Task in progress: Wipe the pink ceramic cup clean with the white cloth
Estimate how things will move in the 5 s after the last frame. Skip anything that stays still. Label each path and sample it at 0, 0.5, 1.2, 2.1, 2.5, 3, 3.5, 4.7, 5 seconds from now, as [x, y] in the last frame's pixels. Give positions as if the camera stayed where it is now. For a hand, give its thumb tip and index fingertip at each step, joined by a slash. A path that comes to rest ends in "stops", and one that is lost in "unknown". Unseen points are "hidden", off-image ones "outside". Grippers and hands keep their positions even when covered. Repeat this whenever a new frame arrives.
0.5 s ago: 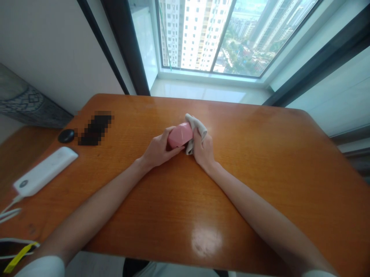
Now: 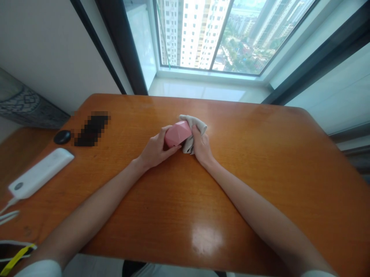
pink ceramic cup: [177, 134] [176, 135] [175, 136] [170, 139] [173, 137] [171, 138] hidden hidden [171, 137]
white cloth: [193, 132] [178, 139] [191, 133] [182, 134] [189, 134] [184, 134] [175, 140] [175, 136] [181, 131]
left hand: [181, 146]/[174, 128] [177, 149]/[172, 142] [178, 147]/[170, 132] [176, 146]/[169, 135] [176, 146]/[170, 132] stops
right hand: [194, 125]/[184, 118] [169, 157]/[162, 136] [191, 134]/[182, 118] [179, 144]/[171, 124] [187, 135]/[178, 119] [181, 142]/[173, 127] [173, 152]/[166, 131] [168, 155]/[158, 136] [179, 144]/[173, 124]

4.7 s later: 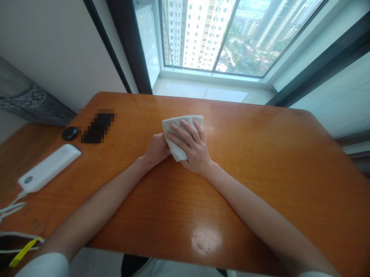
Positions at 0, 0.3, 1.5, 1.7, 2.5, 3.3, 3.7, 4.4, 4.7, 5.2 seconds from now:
pink ceramic cup: hidden [176, 136] [178, 133] [179, 134] [182, 134] [179, 131] [180, 132] [176, 135] [175, 136] [181, 130]
white cloth: [181, 135] [188, 130] [195, 128] [179, 138] [196, 127] [197, 127] [197, 127] [183, 133] [185, 130] [198, 127]
left hand: [180, 144]/[177, 133] [181, 144]/[176, 131] [181, 144]/[176, 127] [179, 142]/[175, 134] [187, 148]/[183, 127] [183, 144]/[178, 126] [184, 145]/[178, 126] [183, 144]/[173, 141] [184, 144]/[176, 133] [184, 143]/[177, 127]
right hand: [173, 153]/[165, 135] [185, 142]/[180, 122] [192, 132]/[187, 115] [171, 156]/[164, 135] [196, 132]/[190, 117] unknown

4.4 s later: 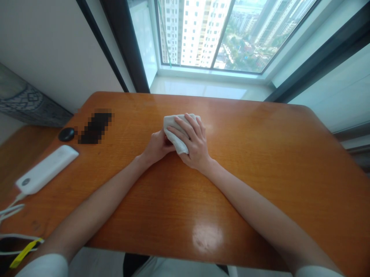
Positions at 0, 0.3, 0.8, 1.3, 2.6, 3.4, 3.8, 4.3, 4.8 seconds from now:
white cloth: [180, 132] [182, 128] [196, 125] [178, 135] [179, 135] [179, 134] [180, 132] [183, 128] [189, 124]
left hand: [182, 142]/[172, 140] [182, 143]/[174, 132] [182, 142]/[175, 126] [174, 141]/[170, 141] [178, 142]/[174, 138] [174, 141]/[173, 140] [178, 142]/[172, 140] [181, 141]/[174, 128] [183, 140]/[175, 123]
right hand: [173, 149]/[166, 130] [182, 139]/[174, 122] [200, 118]/[191, 124] [170, 153]/[162, 133] [171, 153]/[163, 133] [170, 153]/[162, 134] [172, 151]/[165, 130] [183, 139]/[175, 121] [190, 130]/[184, 115]

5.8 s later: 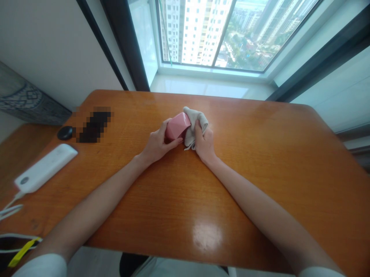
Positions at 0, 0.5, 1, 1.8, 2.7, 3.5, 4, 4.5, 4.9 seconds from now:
pink ceramic cup: [178, 126] [177, 127] [177, 127] [176, 127] [178, 138] [169, 137] [178, 130] stops
white cloth: [195, 125] [194, 125] [177, 135] [192, 125] [187, 129] [179, 130] [194, 127] [227, 112] [190, 122]
left hand: [182, 139]/[174, 121] [182, 139]/[174, 121] [174, 139]/[172, 140] [181, 138]/[173, 120] [185, 149]/[180, 141] [182, 143]/[173, 136] [180, 142]/[174, 127] stops
right hand: [196, 120]/[190, 125] [194, 127]/[189, 118] [171, 152]/[160, 135] [194, 121]/[187, 118] [184, 140]/[178, 124] [180, 141]/[172, 124] [197, 119]/[189, 124] [226, 115]/[230, 100] [190, 126]/[183, 110]

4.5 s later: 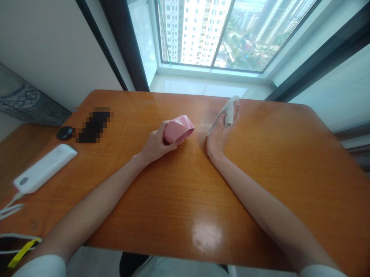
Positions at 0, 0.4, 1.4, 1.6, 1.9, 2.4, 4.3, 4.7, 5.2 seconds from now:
pink ceramic cup: [179, 130] [177, 130] hidden hidden hidden [172, 133] hidden hidden [171, 132]
white cloth: [227, 112] [190, 122] [177, 135] [179, 133] [182, 130] [181, 124] [179, 133] [180, 130] [181, 125]
right hand: [225, 114]/[229, 100] [190, 126]/[182, 110] [163, 157]/[151, 137] [164, 154]/[155, 133] [169, 149]/[162, 127] [181, 137]/[174, 118] [168, 149]/[160, 130] [172, 144]/[163, 126] [182, 136]/[176, 117]

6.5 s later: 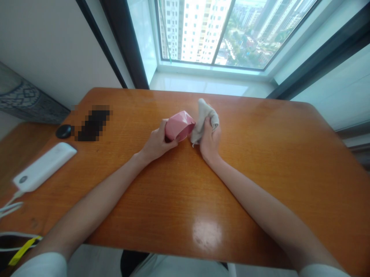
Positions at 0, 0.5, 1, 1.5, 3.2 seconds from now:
pink ceramic cup: [179, 126] [179, 118] [176, 123] [173, 127] hidden
white cloth: [182, 130] [173, 135] [178, 128] [187, 124] [181, 126]
left hand: [178, 139]/[171, 126] [190, 135]/[181, 123] [178, 137]/[173, 131] [179, 138]/[172, 127] unknown

